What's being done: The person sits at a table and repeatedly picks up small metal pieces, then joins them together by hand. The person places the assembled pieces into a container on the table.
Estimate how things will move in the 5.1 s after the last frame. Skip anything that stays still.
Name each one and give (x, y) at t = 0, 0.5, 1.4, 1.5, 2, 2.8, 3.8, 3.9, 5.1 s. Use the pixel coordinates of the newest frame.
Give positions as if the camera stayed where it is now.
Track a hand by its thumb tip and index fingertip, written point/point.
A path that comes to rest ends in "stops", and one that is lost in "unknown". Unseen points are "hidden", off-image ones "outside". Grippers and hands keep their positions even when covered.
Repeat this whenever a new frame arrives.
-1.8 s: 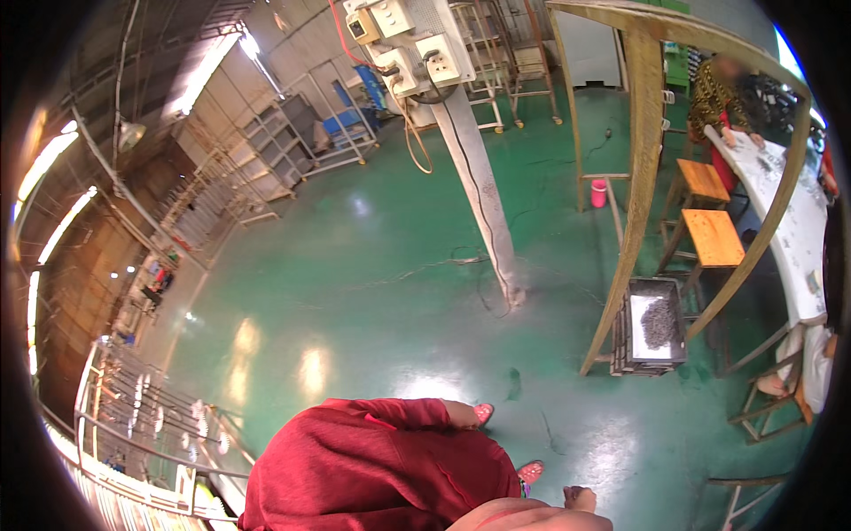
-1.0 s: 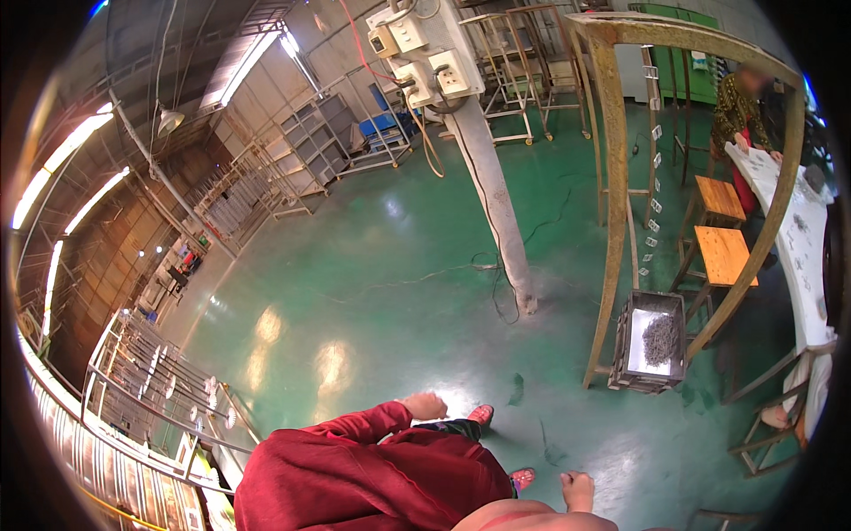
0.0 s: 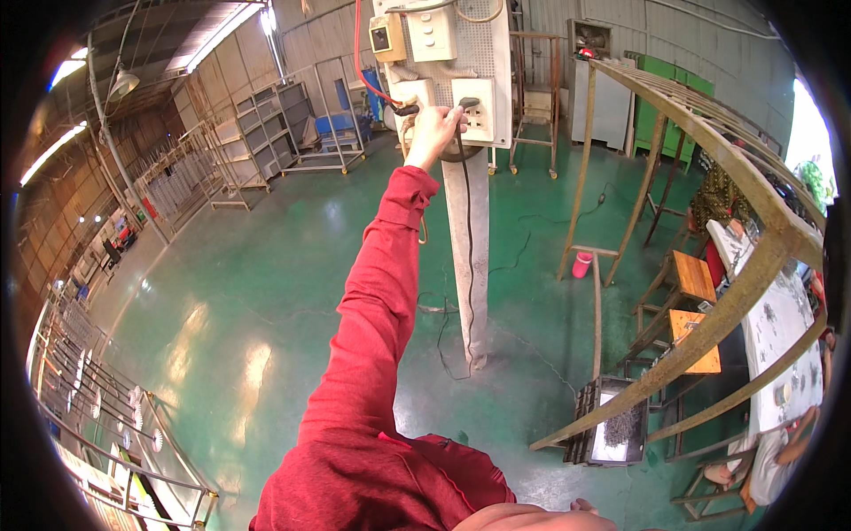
left hand: (462, 107)/(462, 120) (483, 108)/(489, 117) (437, 101)/(442, 115) (427, 123)/(428, 135) (483, 459)/(484, 451) outside (736, 480)/(736, 478) (736, 473)/(735, 471) (713, 414)/(711, 412)
right hand: (571, 503)/(578, 500) (588, 491)/(593, 490) (581, 513)/(588, 510) (577, 518)/(584, 516) outside/(546, 528) outside outside outside (728, 449)/(722, 455)

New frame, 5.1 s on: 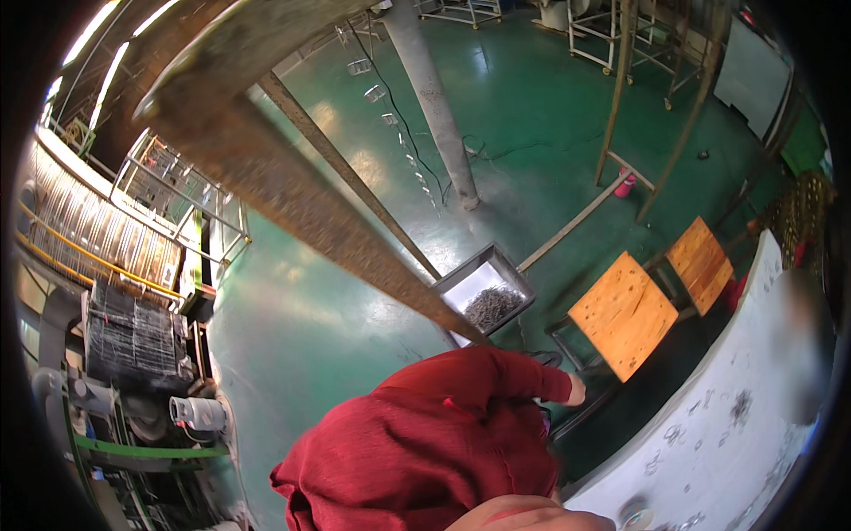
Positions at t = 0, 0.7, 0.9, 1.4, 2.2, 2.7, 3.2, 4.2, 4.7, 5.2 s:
chain of metal buckles and wire hooks: hidden hidden (680, 459) (682, 450) (684, 435) (626, 487) (604, 485) (604, 488) (635, 451) (657, 440)
left hand: (566, 402)/(569, 399) (573, 370)/(590, 361) (568, 371)/(578, 363) (640, 432)/(638, 430) (686, 443)/(692, 442) (658, 486)/(657, 486) (654, 477)/(657, 474) (625, 384)/(626, 382) (741, 358)/(740, 355) (742, 354)/(742, 353)
right hand: (551, 472)/(547, 472) (509, 495)/(501, 493) (500, 485)/(495, 481) (494, 489)/(490, 482) (537, 510)/(546, 508) (650, 495)/(651, 494) (629, 493)/(632, 492) (623, 495)/(628, 494) (657, 462)/(659, 462) (679, 449)/(681, 450)

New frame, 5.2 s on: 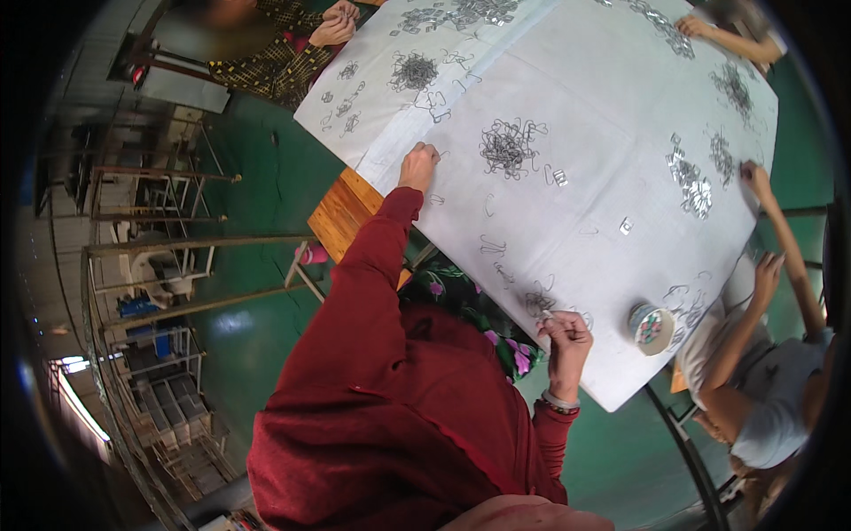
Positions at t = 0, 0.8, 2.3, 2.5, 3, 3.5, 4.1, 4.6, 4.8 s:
chain of metal buckles and wire hooks: (544, 320) (530, 329) (551, 331) (555, 333) (575, 329) (552, 326) (523, 295) (464, 294) (462, 298)
left hand: (433, 158)/(432, 155) (521, 328)/(526, 323) (528, 333)/(531, 327) (533, 332)/(536, 325) (547, 174)/(547, 171) (545, 275)/(548, 267) (509, 287)/(511, 284) (460, 288)/(458, 285) (461, 292)/(459, 291)
right hand: (550, 320)/(553, 314) (529, 332)/(538, 329) (553, 339)/(565, 333) (557, 341)/(570, 336) (576, 340)/(589, 333) (557, 333)/(567, 327) (536, 301)/(540, 292) (569, 182)/(573, 177) (559, 187)/(560, 182)

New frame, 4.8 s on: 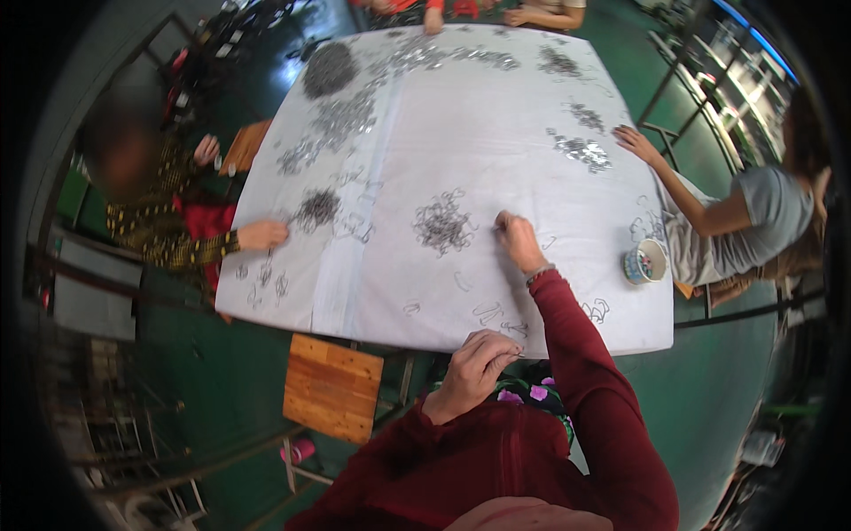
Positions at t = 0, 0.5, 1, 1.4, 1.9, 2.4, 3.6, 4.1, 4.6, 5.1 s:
chain of metal buckles and wire hooks: (516, 354) (565, 366) (590, 376) (584, 388) (579, 397) (606, 387) (602, 381) (604, 399) (605, 418) (606, 438)
bunch of flat silver buckles: hidden hidden hidden hidden hidden hidden (332, 123) (342, 119) (376, 105) (529, 158)
flat silver buckle: (500, 224) (586, 329) (596, 375) hidden hidden hidden hidden hidden hidden hidden
left hand: (510, 352)/(510, 351) (562, 364)/(563, 359) (577, 387)/(578, 376) (463, 236)/(460, 234) (463, 218)/(461, 215) (606, 394)/(605, 386) (608, 365)/(602, 357) (375, 127)/(346, 115) (401, 110)/(389, 103) (541, 174)/(541, 164)
right hand: (503, 230)/(500, 226) (580, 338)/(580, 322) (595, 381)/(604, 374) (594, 389)/(598, 383) (590, 401)/(594, 394) (604, 387)/(608, 381) (614, 382)/(618, 374) (614, 343)/(613, 336) (616, 355)/(612, 351) (628, 444)/(624, 443)

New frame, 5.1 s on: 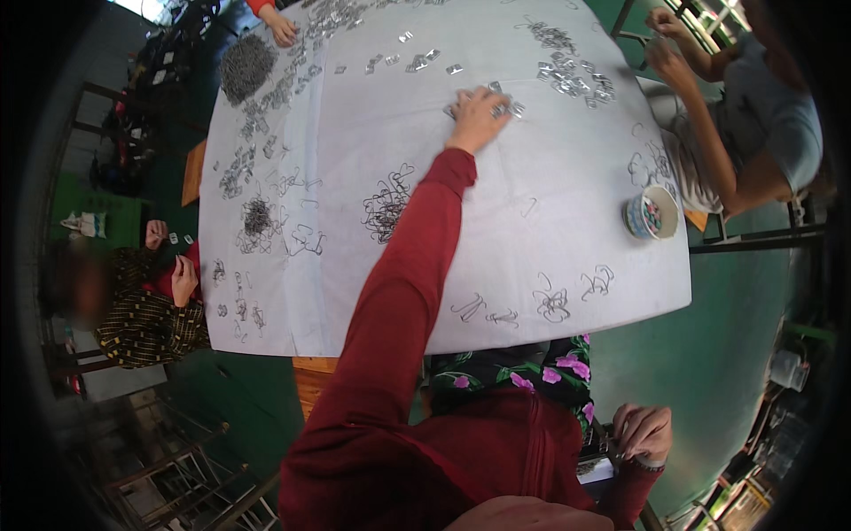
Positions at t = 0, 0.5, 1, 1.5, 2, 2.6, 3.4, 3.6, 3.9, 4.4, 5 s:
chain of metal buckles and wire hooks: (610, 443) (613, 405) (601, 385) (588, 393) (580, 372) (601, 359) (610, 373) (611, 373) (608, 383) (588, 370) (599, 376)
bunch of flat silver buckles: (487, 104) (568, 237) (550, 231) stops
flat silver buckle: hidden hidden hidden hidden (580, 249) (612, 350) hidden hidden hidden hidden hidden
left hand: (508, 118)/(506, 106) (574, 240)/(579, 225) (598, 390)/(604, 384) (579, 390)/(583, 385) (575, 370)/(577, 366) (598, 366)/(597, 355) (428, 197)/(425, 195) (423, 193)/(422, 189) (394, 176)/(391, 174) (568, 344)/(571, 337) (591, 382)/(594, 378)
right hand: (634, 452)/(630, 448) (612, 411)/(622, 405) (590, 380)/(603, 380) (617, 353)/(624, 335) (586, 261)/(586, 252) (616, 358)/(621, 347) (618, 376)/(624, 365) (621, 377)/(627, 365) (616, 383)/(624, 375) (600, 375)/(607, 367) (624, 354)/(620, 350)

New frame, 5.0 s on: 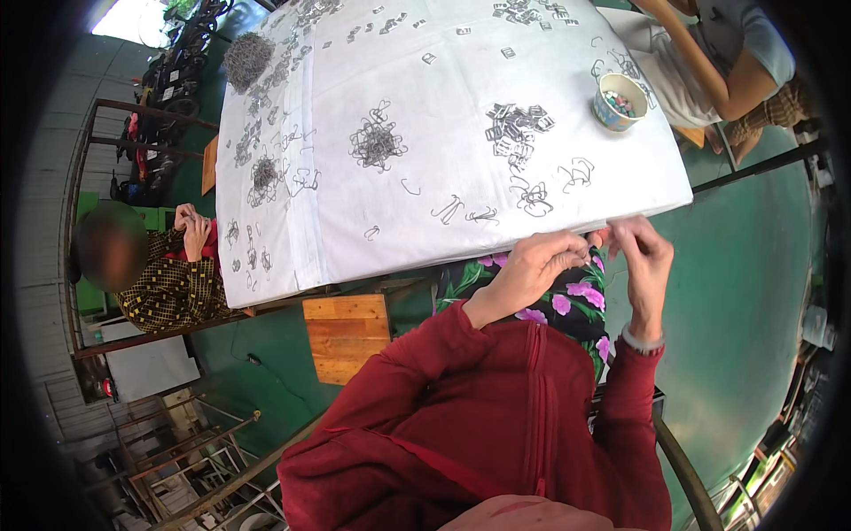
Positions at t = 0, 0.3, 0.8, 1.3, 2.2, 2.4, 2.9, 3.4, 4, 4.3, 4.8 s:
chain of metal buckles and wire hooks: (588, 251) (565, 260) (566, 246) (568, 231) (572, 243) (571, 249) (573, 260) (579, 252) (566, 252) (550, 250) (571, 228)
flat silver buckle: hidden (510, 143) (563, 173) (573, 220) hidden hidden hidden hidden hidden hidden hidden
flat silver buckle: hidden hidden hidden hidden hidden hidden hidden hidden hidden (505, 139) (580, 216)
left hand: (579, 258)/(583, 253) (559, 255)/(561, 253) (558, 242)/(559, 239) (564, 237)/(563, 230) (364, 123)/(363, 119) (352, 138)/(354, 127) (330, 131)/(328, 131) (571, 257)/(572, 247) (560, 255)/(558, 248) (543, 252)/(540, 245) (562, 230)/(559, 225)
right hand: (615, 228)/(609, 225) (524, 150)/(520, 138) (567, 176)/(555, 157) (579, 225)/(578, 213) (593, 241)/(590, 234) (590, 250)/(590, 241) (592, 263)/(593, 252) (584, 257)/(588, 250) (561, 190)/(555, 183) (521, 151)/(511, 144) (582, 219)/(584, 203)

